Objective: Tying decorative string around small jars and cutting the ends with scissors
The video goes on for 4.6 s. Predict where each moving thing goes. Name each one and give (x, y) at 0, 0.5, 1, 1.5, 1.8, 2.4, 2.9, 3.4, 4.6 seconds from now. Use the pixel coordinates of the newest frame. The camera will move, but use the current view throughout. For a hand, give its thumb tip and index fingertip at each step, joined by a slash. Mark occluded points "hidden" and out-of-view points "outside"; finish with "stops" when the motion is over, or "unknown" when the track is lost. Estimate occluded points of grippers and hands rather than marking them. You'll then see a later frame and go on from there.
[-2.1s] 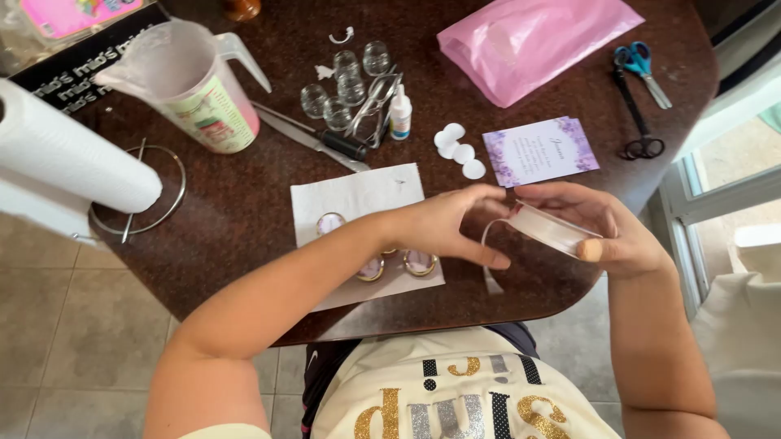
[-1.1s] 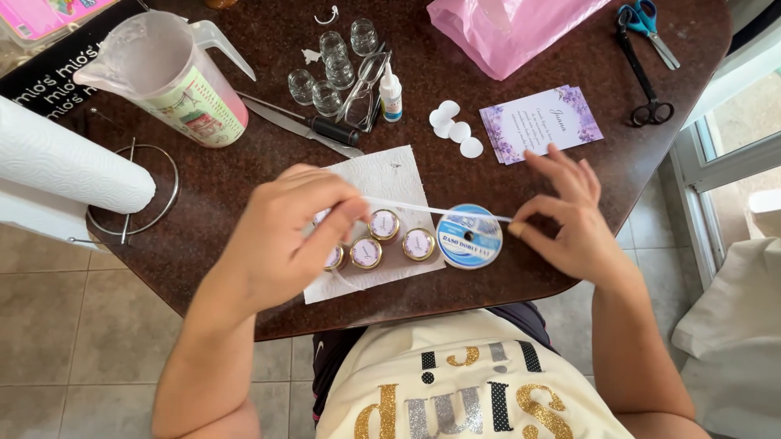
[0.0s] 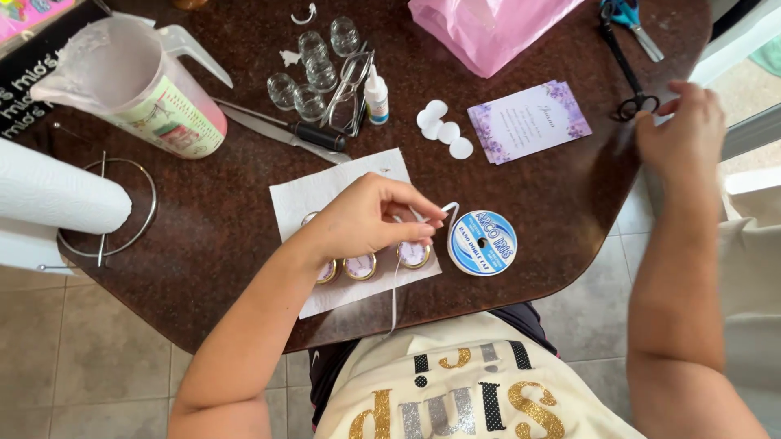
length of thin white ribbon: (398, 262) (408, 268) (412, 281) (422, 280) (425, 280) (415, 288) (389, 293) (387, 307) (400, 308)
black wick-trimmer scissors: (626, 73) (629, 71) (553, 261) (533, 267) (522, 266) (550, 219) (513, 198) (512, 191) (512, 191)
left hand: (435, 235)/(444, 221) (435, 231)/(449, 220) (440, 248)/(457, 222) (446, 259)/(467, 218) (449, 257)/(469, 216) (442, 256)/(462, 223) (388, 298)/(400, 252) (391, 280)/(369, 236) (377, 266)/(380, 231)
right hand: (646, 112)/(671, 85) (646, 106)/(655, 102) (640, 287)/(588, 297) (607, 290)/(561, 296) (592, 289)/(554, 296) (592, 263)/(598, 243) (568, 231)/(559, 186) (449, 289)/(441, 248) (432, 307)/(433, 305)

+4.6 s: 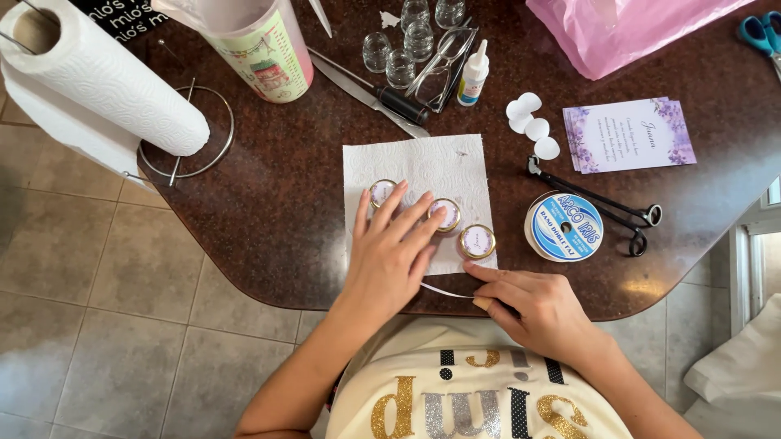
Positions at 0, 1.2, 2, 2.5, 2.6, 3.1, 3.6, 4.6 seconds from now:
length of thin white ribbon: (447, 293) (428, 285) (445, 289) (440, 289) (437, 288) (437, 293) (443, 282) (454, 270)
small pink jar with gold lid: (477, 241) (477, 241) (448, 231) (433, 229) (429, 228) (434, 238) stops
small pink jar with gold lid: (444, 215) (430, 184) (424, 158) stops
small pink jar with gold lid: (384, 193) (363, 176) stops
left hand: (433, 245)/(447, 211) (443, 206)/(442, 152) (440, 244)/(463, 204) (431, 245)/(450, 194) (427, 247)/(443, 192) (427, 252)/(457, 218) (400, 289)/(401, 291) (416, 301)/(419, 301)
right hand: (481, 300)/(481, 298) (484, 297)/(482, 295) (483, 297)/(482, 295) (481, 297)/(482, 297) (481, 296)/(483, 296) (480, 298)/(478, 297) (490, 287)/(488, 280) (463, 311)/(463, 309)

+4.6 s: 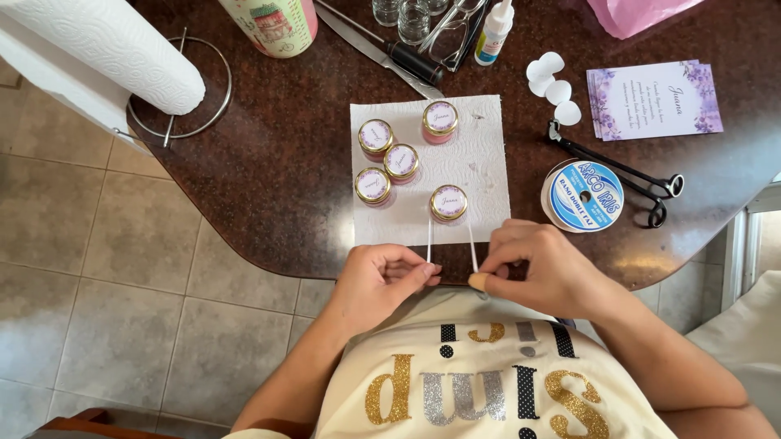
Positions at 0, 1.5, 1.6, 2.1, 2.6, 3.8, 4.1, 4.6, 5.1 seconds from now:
length of thin white ribbon: (471, 239) (439, 243) (440, 242) (456, 255) (462, 257) (439, 223) (449, 219) (465, 215) (475, 232)
small pink jar with gold lid: (448, 204) (448, 204) (448, 204) (448, 204) (448, 204) (452, 223) (455, 221) (457, 219) (454, 227)
left hand: (431, 270)/(433, 271) (460, 299)/(458, 294) (463, 304)/(462, 295) (456, 288)/(464, 268) (457, 268)/(467, 236) (401, 226)/(410, 230) (411, 241)/(417, 241) (448, 236)/(454, 205) (447, 243)/(442, 225)
right hand: (480, 281)/(480, 279) (452, 269)/(448, 261) (456, 267)/(454, 261) (468, 267)/(463, 266) (471, 259)/(466, 260) (486, 213)/(485, 212) (486, 223)/(489, 220) (477, 231)/(475, 220) (466, 241)/(470, 222)

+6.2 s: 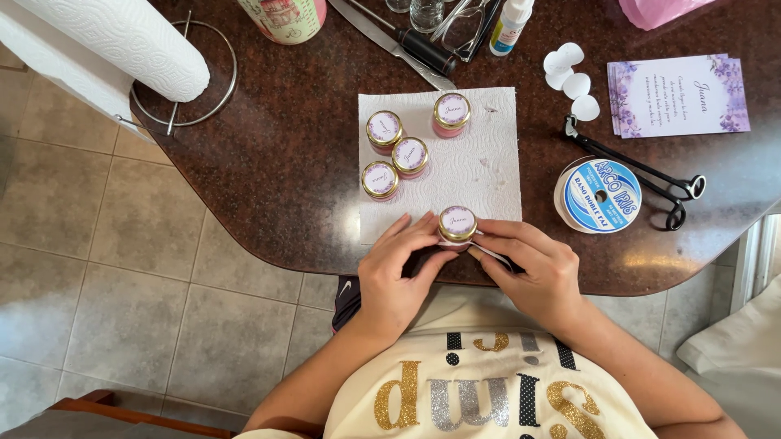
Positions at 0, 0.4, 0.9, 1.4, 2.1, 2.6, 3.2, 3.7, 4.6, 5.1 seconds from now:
length of thin white ribbon: (481, 249) (472, 252) (472, 252) (513, 326) (489, 249) (473, 239) (494, 239) (486, 240) (467, 242) (466, 238)
small pink jar with gold lid: (458, 226) (459, 229) (457, 230) (485, 273) (478, 226) (464, 221) (457, 221) (456, 224) (465, 219) (465, 219)
left hand: (459, 250)/(439, 239) (464, 249)/(433, 225) (465, 248)/(447, 210) (464, 304)/(495, 239) (480, 259)/(462, 206) (463, 240)/(450, 202) (463, 245)/(433, 192) (466, 242)/(433, 187) (435, 236)/(432, 241) (436, 246)/(431, 250)
right hand: (475, 245)/(472, 238) (483, 252)/(498, 262) (485, 256)/(499, 261) (515, 314)/(537, 278) (516, 267)/(513, 226) (490, 244)/(481, 211) (472, 226)/(465, 222) (470, 235)/(454, 215) (505, 233)/(503, 233) (503, 234)/(505, 236)

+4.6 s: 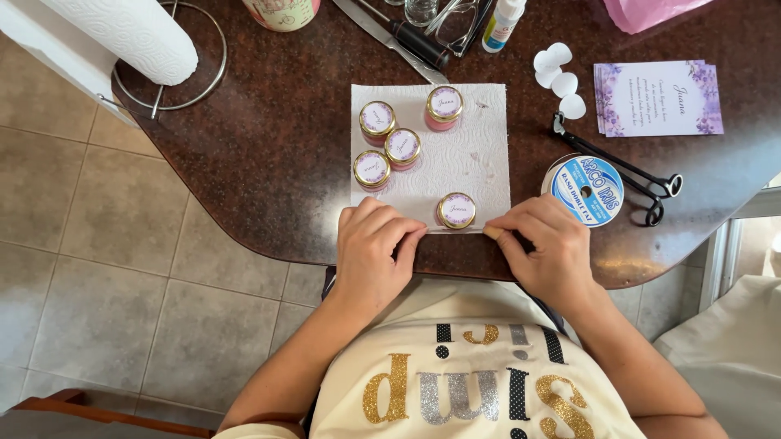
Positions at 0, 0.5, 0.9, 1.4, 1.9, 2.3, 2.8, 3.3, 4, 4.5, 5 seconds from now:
left hand: (424, 225)/(421, 230) (425, 235)/(420, 239) (455, 257)/(452, 262) (463, 248)/(465, 249) (460, 257)/(462, 288) (454, 295)/(442, 310) (473, 278)/(477, 249) (468, 275)/(461, 274) (461, 264)/(480, 246) (460, 246)/(458, 248) (444, 238)/(449, 239)
right hand: (493, 223)/(491, 224) (491, 225)/(493, 226) (467, 257)/(468, 254) (470, 267)/(476, 260) (453, 283)/(463, 269) (486, 258)/(484, 250) (495, 259)/(490, 258) (471, 252)/(460, 251) (475, 249)/(473, 256) (472, 246)/(476, 249) (480, 233)/(485, 237)

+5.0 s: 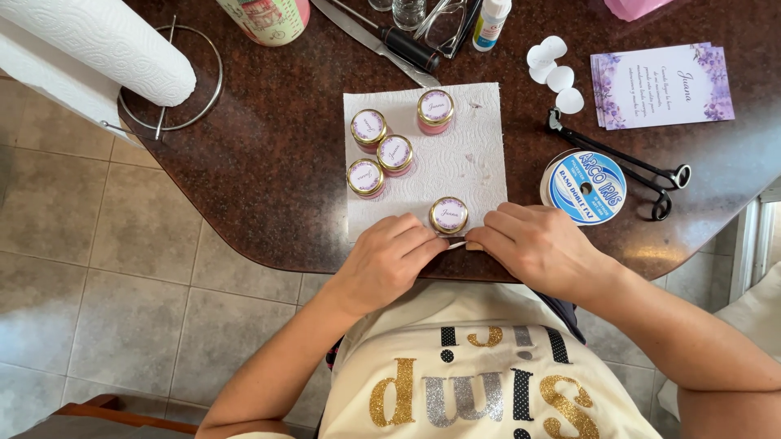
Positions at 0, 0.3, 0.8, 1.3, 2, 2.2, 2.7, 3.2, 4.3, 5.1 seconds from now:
length of thin white ribbon: (456, 244) (453, 242) (451, 230) (450, 228) (459, 226) (456, 228) (455, 231) (451, 245) (455, 229) (452, 233)
left hand: (438, 245)/(445, 244) (434, 242)/(445, 239) (423, 232)/(431, 227) (392, 226)/(402, 225) (410, 255)/(409, 226) (443, 235)/(437, 226) (448, 232)/(448, 242) (451, 231)/(447, 232) (434, 226)/(427, 232) (457, 248)/(450, 241)
right hand: (475, 238)/(482, 240) (473, 240)/(475, 239) (479, 236)/(477, 233) (508, 223)/(503, 217) (494, 270)/(498, 257) (476, 231)/(481, 218) (449, 267)/(444, 262) (466, 242)/(459, 228) (483, 229)/(487, 236) (460, 251)/(456, 240)

